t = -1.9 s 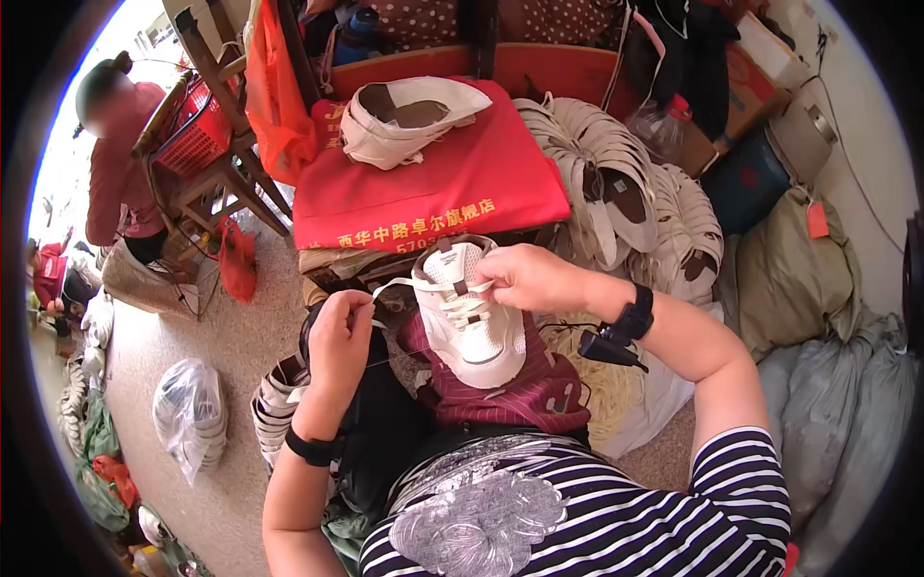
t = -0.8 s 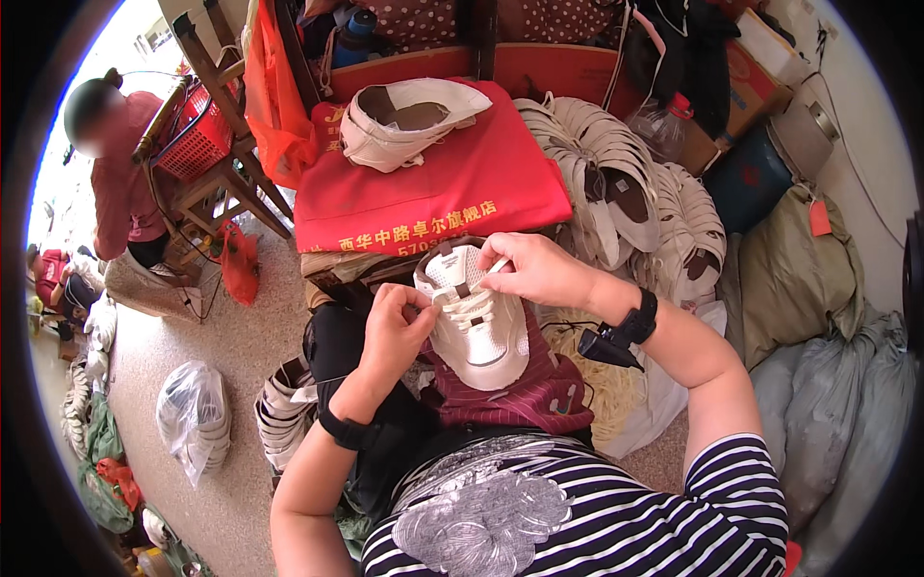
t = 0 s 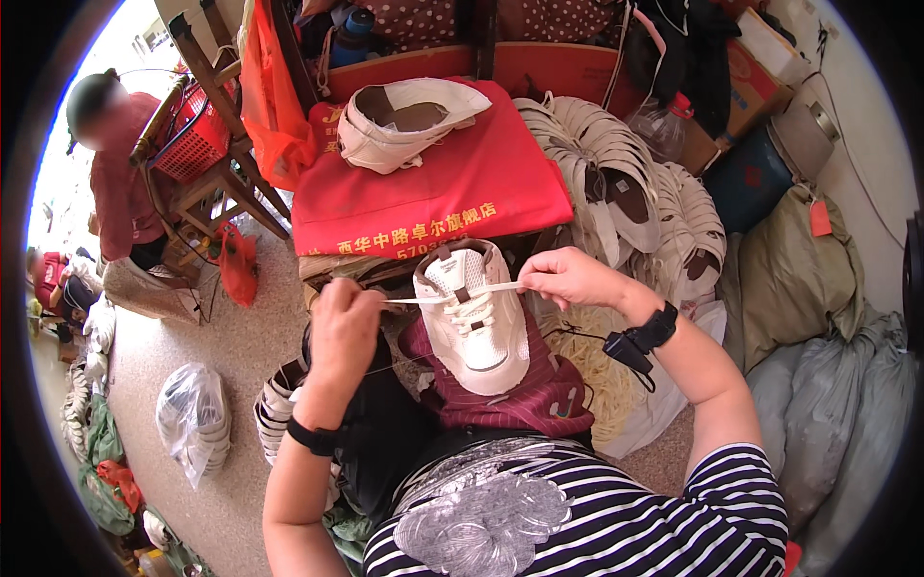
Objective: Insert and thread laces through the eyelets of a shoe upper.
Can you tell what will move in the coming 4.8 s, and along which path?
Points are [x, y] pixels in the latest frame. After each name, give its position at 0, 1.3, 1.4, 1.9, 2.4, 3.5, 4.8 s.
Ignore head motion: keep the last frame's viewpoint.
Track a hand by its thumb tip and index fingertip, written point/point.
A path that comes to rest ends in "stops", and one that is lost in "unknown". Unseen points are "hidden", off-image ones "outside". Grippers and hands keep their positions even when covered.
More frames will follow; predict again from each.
left hand: [374, 302]/[377, 296] [424, 295]/[427, 301] [431, 297]/[432, 307] [430, 304]/[425, 311] [434, 304]/[430, 289] [443, 251]/[445, 264] [394, 273]/[407, 283]
right hand: [524, 280]/[527, 294] [505, 280]/[506, 283] [503, 281]/[508, 282] [499, 286]/[494, 276] [488, 271]/[480, 265] [467, 269]/[477, 277] [513, 256]/[512, 253]

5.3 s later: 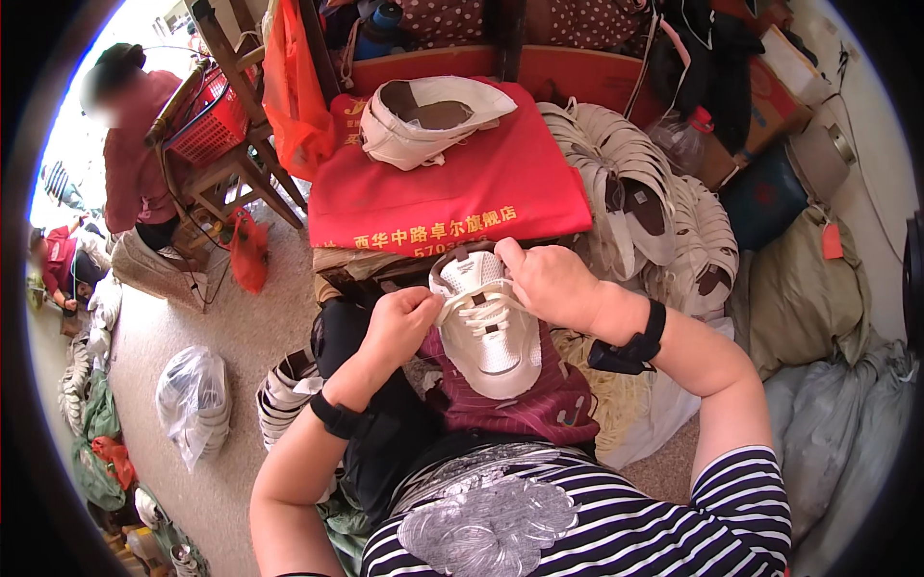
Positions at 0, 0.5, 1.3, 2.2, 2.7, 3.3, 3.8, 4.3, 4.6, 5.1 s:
white shoe upper: hidden hidden hidden hidden hidden [462, 265] [488, 313] [509, 325] stops
left hand: [437, 298]/[436, 316] [435, 292]/[429, 288] [465, 263]/[458, 270] [353, 405]/[348, 392] [217, 438]/[195, 411] [452, 313]/[437, 282] [496, 405]/[505, 388] [498, 306]/[472, 242] [497, 322]/[471, 250] [500, 318]/[472, 254]
right hand: [514, 279]/[514, 262] [515, 277]/[509, 266] [475, 251]/[484, 252] unknown

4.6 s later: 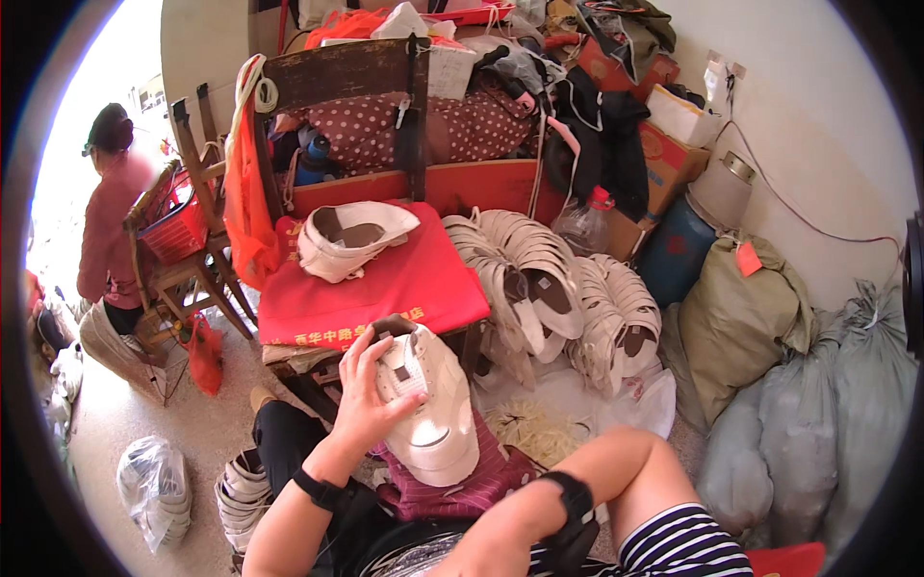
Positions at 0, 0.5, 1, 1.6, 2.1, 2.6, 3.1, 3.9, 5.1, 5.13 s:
cream flat shoelace: hidden hidden hidden hidden [528, 415] [456, 413] [453, 395] [426, 408] [420, 399] [420, 398]
left hand: [417, 399]/[388, 339] [421, 397]/[391, 345] [401, 391]/[378, 340] [406, 394]/[374, 343] [405, 390]/[375, 341] [451, 437]/[449, 376] [396, 433]/[401, 437] [423, 419]/[423, 419] [420, 419]/[413, 394] [421, 419]/[413, 394]
right hand: outside [416, 336]/[406, 327] [543, 437]/[548, 436] [517, 431]/[522, 436] [540, 410]/[533, 418] [462, 407]/[454, 423] [513, 364]/[514, 361] [434, 412]/[433, 402] [433, 392]/[437, 384] [433, 392]/[437, 385]

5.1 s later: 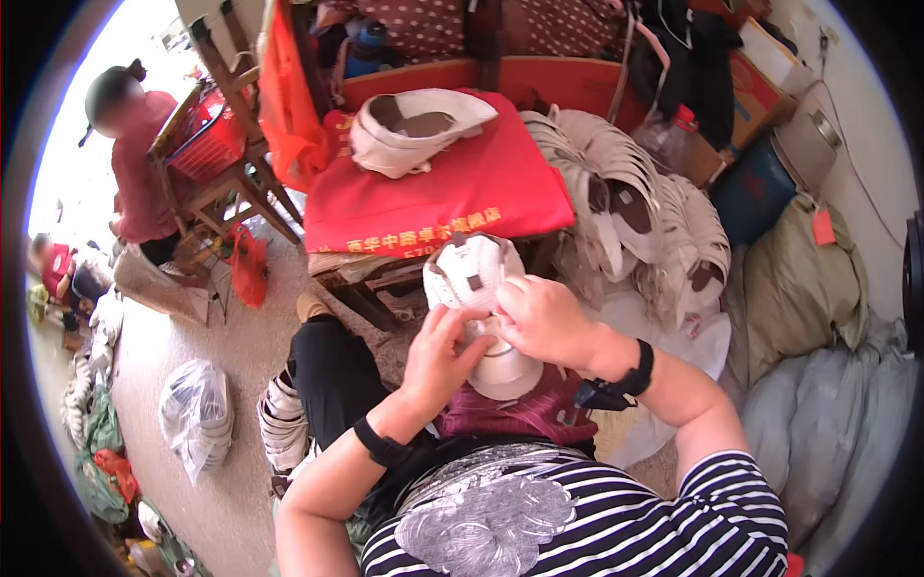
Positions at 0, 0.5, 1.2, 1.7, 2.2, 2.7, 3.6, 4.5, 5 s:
cream flat shoelace: [489, 320] [497, 318] [507, 318] [518, 318] [507, 313] [500, 317] [503, 311] [483, 311] [432, 328]
left hand: [487, 343]/[481, 315] [498, 343]/[492, 313] [502, 343]/[498, 313] [502, 343]/[500, 314] [488, 347]/[484, 315] [484, 347]/[486, 319] [492, 344]/[479, 314] [472, 322]/[473, 314] [174, 381]/[176, 386]
right hand: [504, 315]/[510, 307] [514, 322]/[515, 313] [521, 319]/[522, 309] [525, 317]/[532, 312] [511, 315]/[518, 308] [510, 322]/[509, 310] [497, 317]/[504, 307] [489, 307]/[492, 305] [571, 329]/[570, 327]

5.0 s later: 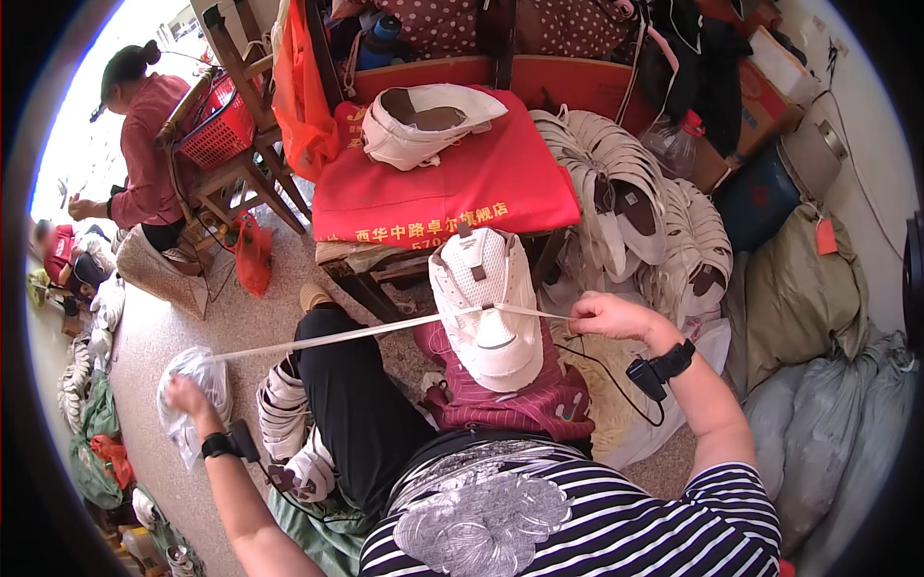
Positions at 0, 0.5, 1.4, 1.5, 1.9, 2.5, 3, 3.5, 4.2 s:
cream flat shoelace: [448, 316] [503, 306] [503, 305] [504, 305] [502, 305] [498, 306] [501, 303] [501, 299] [489, 302]
left hand: [189, 351]/[191, 357] [275, 293]/[281, 286] [478, 316]/[479, 330] [479, 314]/[481, 328] [473, 311]/[468, 290] [476, 321]/[468, 307] [490, 281]/[483, 290] [484, 288]/[480, 287] [474, 297]/[464, 277]
right hand: [581, 327]/[581, 326] [672, 312]/[667, 303] [540, 295]/[534, 308] [533, 298]/[530, 314] [524, 308]/[530, 306] [522, 297]/[508, 275] [522, 307]/[516, 289] [507, 265]/[510, 270] [493, 297]/[485, 292]

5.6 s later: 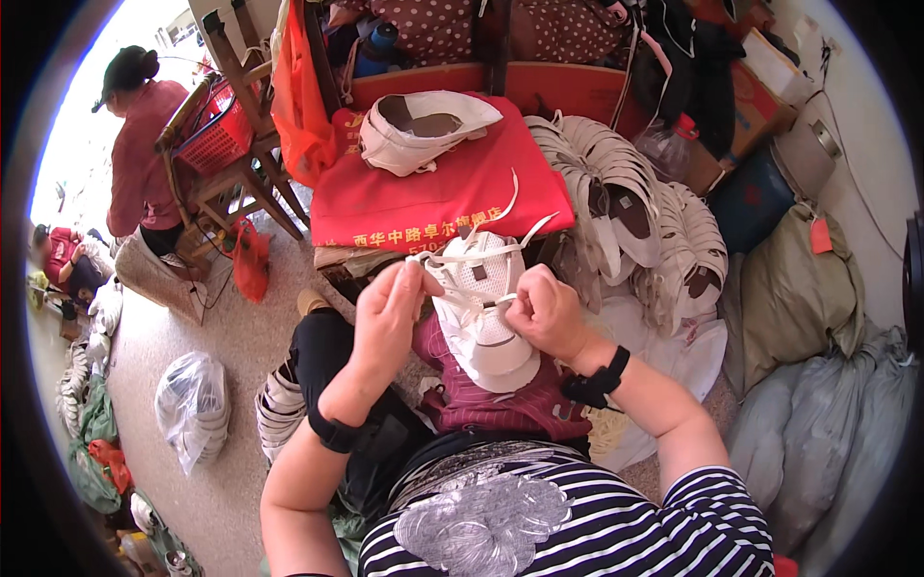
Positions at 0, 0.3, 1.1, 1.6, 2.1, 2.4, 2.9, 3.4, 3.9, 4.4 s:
cream flat shoelace: [465, 293] [467, 280] [476, 296] [482, 304] stops
left hand: [405, 263]/[432, 293] [447, 297]/[484, 346] [217, 259]/[224, 255] [196, 322]/[198, 319] [332, 275]/[347, 271] [440, 301]/[454, 313] [451, 308]/[456, 330] [453, 306]/[451, 287] [457, 307]/[445, 305] [453, 245]/[463, 263]
right hand: [512, 308]/[516, 297] [515, 305]/[523, 295] [531, 187]/[517, 188] [661, 205]/[653, 202] [604, 258]/[601, 250] [515, 287]/[515, 294] [519, 285]/[519, 292] [517, 300]/[520, 303] [510, 295]/[506, 271] [519, 298]/[517, 280]

